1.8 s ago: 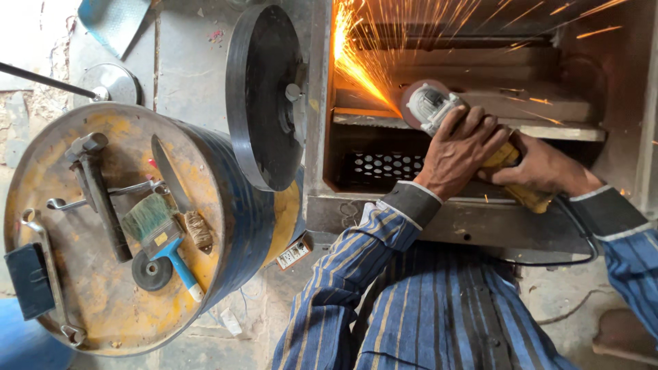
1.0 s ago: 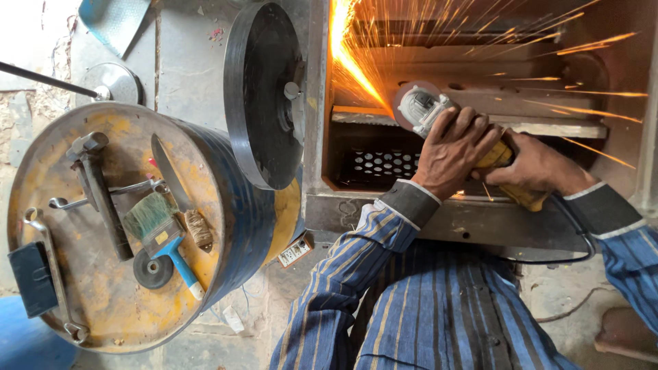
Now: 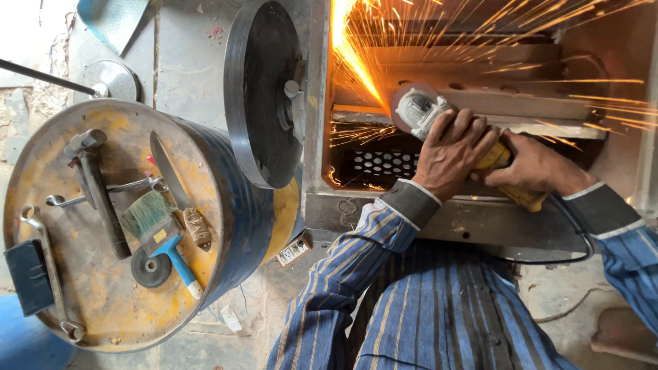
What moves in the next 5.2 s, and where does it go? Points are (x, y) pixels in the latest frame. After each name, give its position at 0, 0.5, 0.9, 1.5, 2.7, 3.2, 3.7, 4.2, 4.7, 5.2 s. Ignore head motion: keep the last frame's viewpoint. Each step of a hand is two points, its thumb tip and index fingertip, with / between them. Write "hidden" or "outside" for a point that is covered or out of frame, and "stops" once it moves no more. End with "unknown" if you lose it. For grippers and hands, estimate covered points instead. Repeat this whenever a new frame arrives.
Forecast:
yellow angle grinder: (471, 148) (485, 147) (482, 150) (471, 151) (480, 151) (476, 154) (467, 158) (478, 152) (473, 154) (470, 155)
left hand: (477, 163)/(494, 126) (495, 160)/(512, 127) (490, 161)/(509, 130) (478, 167)/(496, 130) (489, 157)/(507, 129) (485, 166)/(504, 135) (477, 166)/(493, 136) (486, 159)/(506, 133) (480, 170)/(499, 136) (475, 170)/(497, 137)
right hand: (487, 182)/(491, 142) (498, 181)/(496, 138) (496, 184)/(496, 141) (487, 184)/(489, 146) (492, 182)/(490, 144) (492, 188)/(491, 143) (486, 189)/(486, 151) stops

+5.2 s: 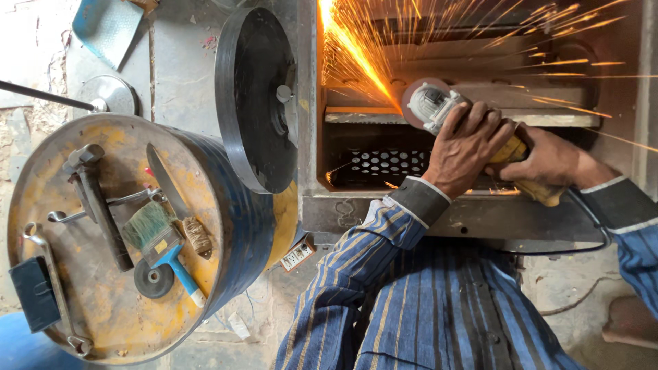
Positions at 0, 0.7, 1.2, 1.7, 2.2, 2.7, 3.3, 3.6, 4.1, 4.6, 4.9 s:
yellow angle grinder: (482, 142) (478, 146) (490, 142) (483, 144) (474, 146) (493, 142) (487, 143) (475, 148) (473, 152) (478, 136) (484, 144)
left hand: (489, 157)/(510, 120) (486, 173)/(505, 124) (498, 149)/(517, 119) (490, 160)/(508, 124) (485, 164)/(501, 125) (505, 148)/(523, 119) (496, 152)/(516, 119) (481, 167)/(501, 127) (480, 171)/(498, 133) (487, 142)/(503, 112) (493, 151)/(509, 121)
right hand: (500, 175)/(501, 136) (498, 178)/(497, 136) (501, 176)/(499, 135) (498, 177)/(498, 139) (493, 178)/(491, 141) (503, 175)/(504, 135) (498, 175)/(499, 137) (491, 179)/(492, 142) (489, 183)/(485, 147) (490, 165)/(486, 127) (495, 173)/(491, 140)

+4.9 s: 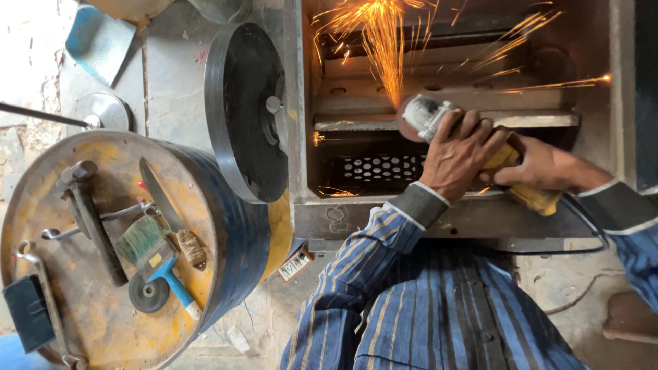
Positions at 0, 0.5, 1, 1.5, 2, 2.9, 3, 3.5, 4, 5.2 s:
yellow angle grinder: (479, 153) (494, 186) (477, 183) (498, 183) (486, 146) (509, 155) (505, 162) (508, 161) (505, 161) (517, 178)
left hand: (490, 160)/(503, 129) (505, 181)/(518, 166) (486, 178)/(501, 162) (506, 182)/(523, 166) (404, 149)/(413, 126) (247, 83)/(245, 40) (248, 91)/(245, 42) (239, 97)/(235, 49) (238, 97)/(230, 49) (399, 175)/(410, 157)
right hand: (493, 182)/(486, 147) (507, 204)/(508, 189) (491, 201)/(490, 164) (506, 209)/(515, 180) (490, 178)/(478, 165) (505, 188)/(494, 171) (501, 195)/(490, 175) (498, 202)/(487, 185) (500, 200)/(486, 187) (511, 216)/(503, 198)

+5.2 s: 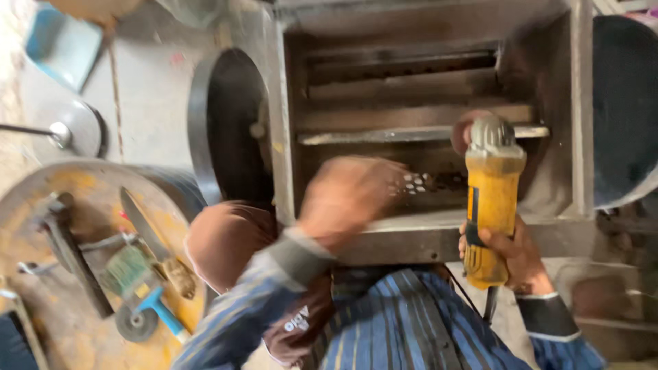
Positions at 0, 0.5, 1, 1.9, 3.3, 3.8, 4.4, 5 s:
yellow angle grinder: (490, 197) (515, 188) (478, 162) (456, 163) (451, 165) (470, 164) (459, 166) (472, 167)
left hand: (379, 196)/(390, 178) (516, 190)/(543, 176) (487, 170)/(505, 151) (466, 168)/(480, 147) (462, 170)/(474, 150) (482, 167)/(498, 148) (470, 172)/(484, 154) (485, 171)/(500, 153)
right hand: (485, 235)/(477, 216) (520, 222)/(518, 196) (482, 202)/(484, 174) (472, 197)/(479, 161) (466, 200)/(475, 162) (484, 200)/(491, 168) (473, 204)/(481, 166) (485, 203)/(495, 171)

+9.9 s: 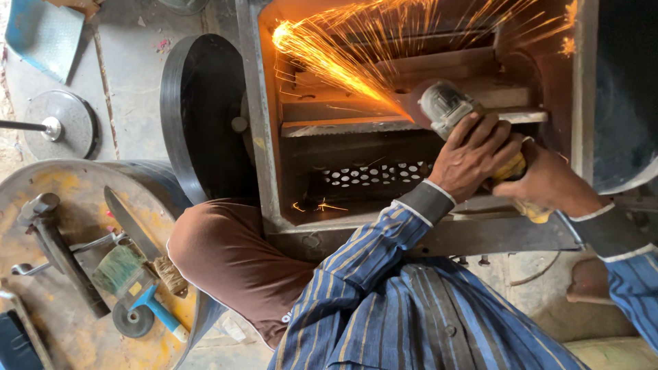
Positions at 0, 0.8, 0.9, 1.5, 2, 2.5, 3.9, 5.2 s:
yellow angle grinder: (484, 152) (490, 153) (489, 154) (485, 157) (489, 153) (487, 155) (496, 153) (503, 152)
left hand: (496, 157)/(517, 135) (503, 155)/(524, 133) (500, 157)/(521, 135) (498, 167)/(520, 141) (502, 158)/(522, 137) (500, 161)/(523, 140) (508, 158)/(532, 134) (514, 157)/(539, 134)
right hand: (494, 190)/(507, 150) (502, 188)/(513, 154) (501, 190)/(511, 154) (496, 195)/(510, 158) (500, 190)/(509, 149) (497, 193)/(512, 154) (504, 187)/(517, 148) (510, 189)/(534, 155)

